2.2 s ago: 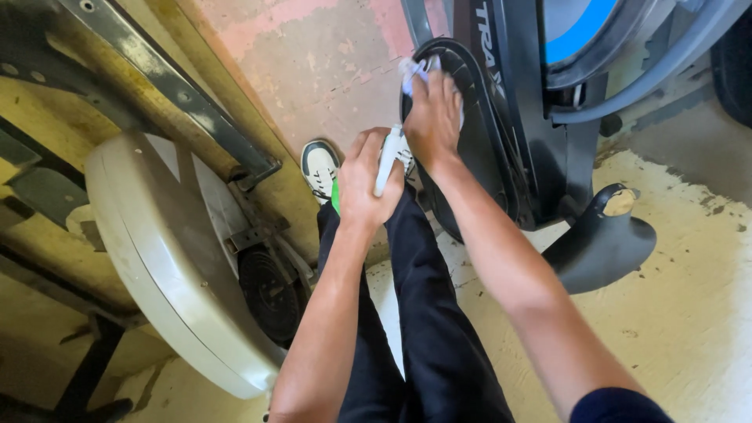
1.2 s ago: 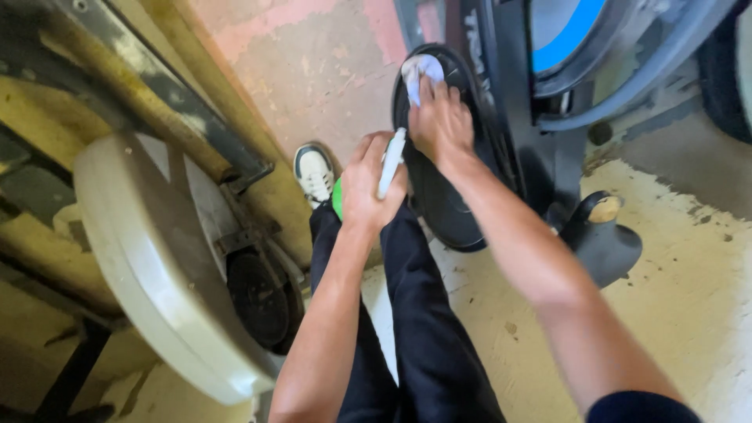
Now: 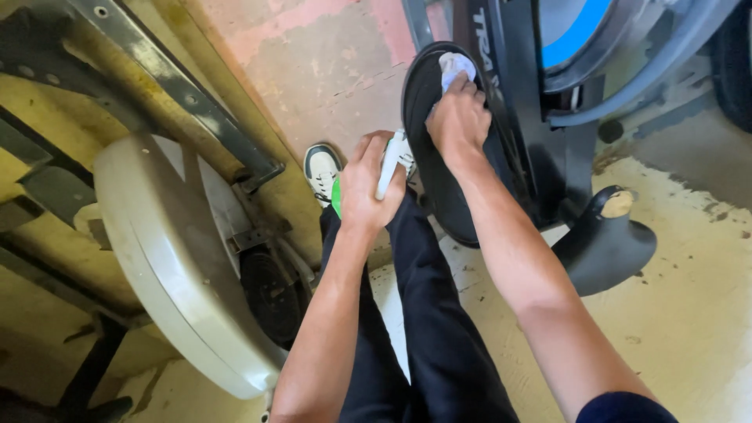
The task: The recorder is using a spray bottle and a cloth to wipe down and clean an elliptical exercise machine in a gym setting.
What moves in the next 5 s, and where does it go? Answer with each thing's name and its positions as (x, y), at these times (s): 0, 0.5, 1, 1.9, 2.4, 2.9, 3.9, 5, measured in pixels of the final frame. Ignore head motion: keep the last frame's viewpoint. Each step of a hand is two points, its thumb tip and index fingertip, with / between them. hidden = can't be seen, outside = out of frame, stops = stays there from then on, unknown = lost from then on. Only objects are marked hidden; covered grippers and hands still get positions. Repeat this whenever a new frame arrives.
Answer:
green spray bottle with white nozzle: (382, 182) (380, 184) (379, 185) (387, 187) (394, 186) (393, 189) (395, 191) (397, 195)
pale lavender cloth: (456, 71) (423, 141) (430, 115) (417, 138) (411, 99) (421, 96) (428, 82) (423, 130)
left hand: (397, 166)/(396, 136) (395, 167)/(391, 139) (396, 168)/(394, 139) (403, 174)/(402, 145) (410, 177)/(412, 145) (409, 178)/(410, 147) (412, 179)/(413, 150) (413, 182)/(416, 154)
right hand: (443, 105)/(467, 73) (432, 170)/(433, 143) (426, 147)/(436, 131) (412, 170)/(421, 142) (412, 123)/(426, 101) (420, 122)/(426, 102) (429, 105)/(439, 81) (421, 152)/(425, 127)

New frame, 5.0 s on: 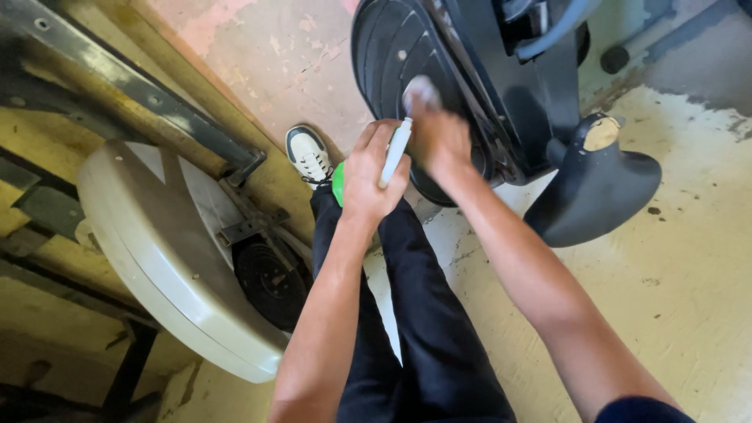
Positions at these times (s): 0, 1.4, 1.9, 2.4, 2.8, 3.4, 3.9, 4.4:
green spray bottle with white nozzle: (385, 172) (377, 181) (375, 188) (389, 192) (367, 199) (367, 197) (374, 200) (382, 198)
pale lavender cloth: (421, 95) (414, 122) (389, 60) (440, 188) (404, 124) (402, 122) (401, 123) (451, 163)
left hand: (401, 156)/(402, 125) (396, 168)/(393, 138) (392, 177)/(388, 142) (404, 182)/(406, 155) (381, 188)/(375, 157) (383, 189)/(379, 158) (389, 190)/(388, 158) (396, 191)/(398, 161)
right hand: (421, 120)/(423, 91) (421, 147)/(415, 127) (396, 79)/(396, 60) (458, 207)/(438, 196) (423, 149)/(404, 136) (425, 140)/(394, 134) (416, 142)/(402, 126) (442, 180)/(445, 171)

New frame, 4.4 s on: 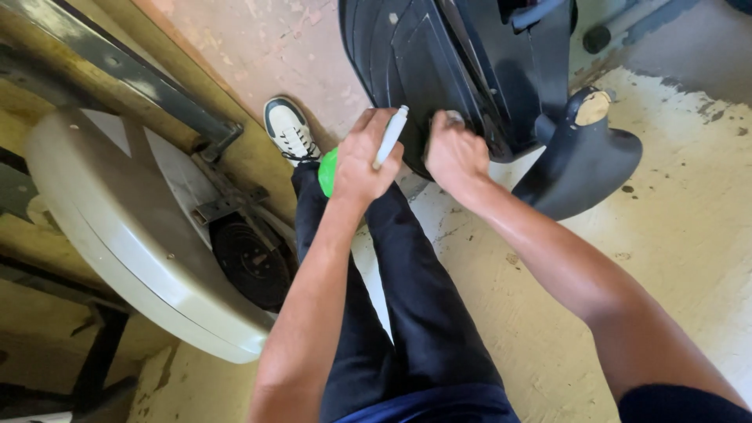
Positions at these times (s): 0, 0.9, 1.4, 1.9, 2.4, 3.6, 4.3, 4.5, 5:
green spray bottle with white nozzle: (381, 153) (391, 154) (400, 157) (492, 156) (586, 158) (566, 115) (592, 136) stops
pale lavender cloth: (451, 120) (460, 123) (464, 124) (524, 113) (636, 144) (593, 22) (589, 146) (583, 138) (640, 63)
left hand: (395, 144)/(397, 112) (407, 146)/(414, 112) (416, 148)/(424, 115) (512, 146)/(524, 121) (609, 155)/(620, 130) (584, 110)/(601, 76) (611, 132)/(629, 105) (604, 132)/(620, 106) (609, 127)/(626, 99)
right hand: (442, 138)/(445, 129) (466, 150)/(471, 131) (471, 150)/(465, 117) (518, 131)/(543, 103) (626, 157)/(676, 139) (596, 42)/(608, 11) (574, 183)/(627, 164) (546, 136)/(605, 136) (643, 56)/(626, 69)

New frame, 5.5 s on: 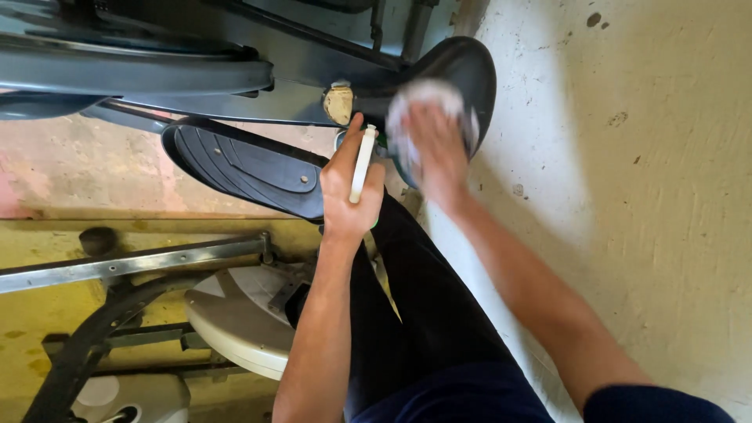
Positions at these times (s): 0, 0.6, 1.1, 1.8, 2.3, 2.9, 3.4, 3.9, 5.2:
green spray bottle with white nozzle: (357, 183) (363, 193) (371, 207) (334, 237) (279, 223) (240, 236) (247, 228) (312, 194) (204, 159)
pale lavender cloth: (429, 118) (437, 126) (419, 99) (391, 54) (275, 110) (204, 79) (362, 85) (383, 101) (220, 111)
left hand: (369, 163)/(369, 133) (377, 177)/(373, 141) (384, 194)/(386, 161) (345, 220)/(338, 185) (284, 209)/(275, 185) (238, 223)/(226, 201) (247, 214)/(233, 190) (312, 178)/(305, 160) (192, 147)/(182, 134)
right hand: (414, 145)/(405, 114) (430, 157)/(413, 124) unknown

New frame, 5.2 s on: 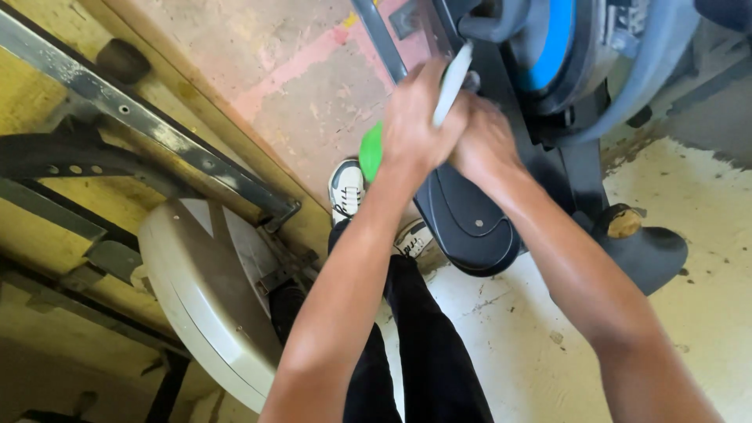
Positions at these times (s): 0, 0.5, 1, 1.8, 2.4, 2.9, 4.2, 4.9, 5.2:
green spray bottle with white nozzle: (442, 107) (373, 117) (350, 144) (340, 141) (344, 140) (357, 140) (357, 137) (389, 135) (395, 146)
pale lavender cloth: (468, 82) (405, 33) (407, 16) outside outside (433, 0) (436, 24) (459, 0) outside
left hand: (454, 91)/(450, 71) (384, 94)/(368, 44) (355, 129)/(352, 89) (344, 127)/(341, 90) (348, 126)/(346, 91) (360, 126)/(355, 94) (362, 122)/(358, 91) (399, 118)/(398, 75) (406, 126)/(408, 84)
right hand: (443, 123)/(440, 100) (406, 74)/(403, 41) (388, 17)/(390, 21) (404, 53)/(406, 48) (413, 29)/(414, 24) (422, 35)/(420, 29) (434, 63)/(435, 48) (464, 52)/(455, 38) outside

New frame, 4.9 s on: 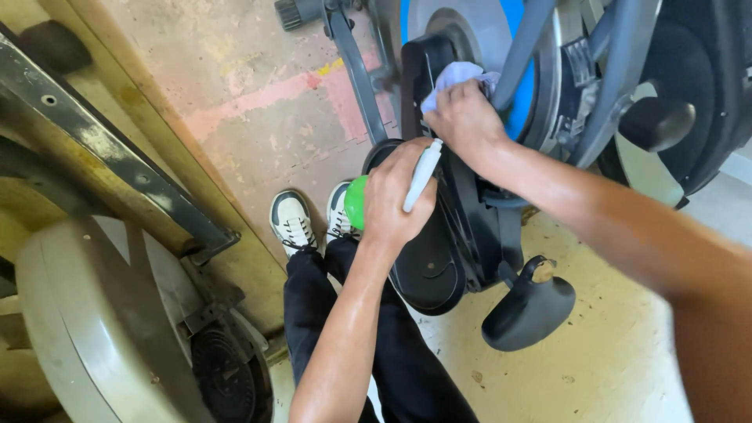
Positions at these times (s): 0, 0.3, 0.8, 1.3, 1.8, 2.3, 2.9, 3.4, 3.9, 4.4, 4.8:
green spray bottle with white nozzle: (414, 192) (420, 202) (421, 201) (412, 199) (443, 66) (351, 125) (332, 107) (327, 98) (330, 93) (334, 84) (334, 85)
pale lavender cloth: (457, 83) (486, 43) (464, 120) (487, 65) (434, 185) (405, 43) (403, 14) (402, 2) (404, 11) (406, 21) (408, 30)
left hand: (425, 178)/(431, 144) (431, 187)/(439, 153) (429, 187)/(439, 153) (423, 185)/(430, 153) (455, 57)/(451, 44) (365, 104)/(360, 54) (342, 89)/(344, 42) (335, 83)/(339, 46) (337, 78)/(341, 39) (340, 70)/(339, 28) (344, 73)/(334, 26)
right hand: (455, 124)/(447, 110) (525, 71)/(502, 59) (466, 148)/(465, 131) (495, 95)/(497, 80) (452, 201)/(438, 189) (400, 94)/(397, 52) outside (396, 32)/(393, 20) outside (390, 25)/(390, 18) (422, 57)/(422, 49)

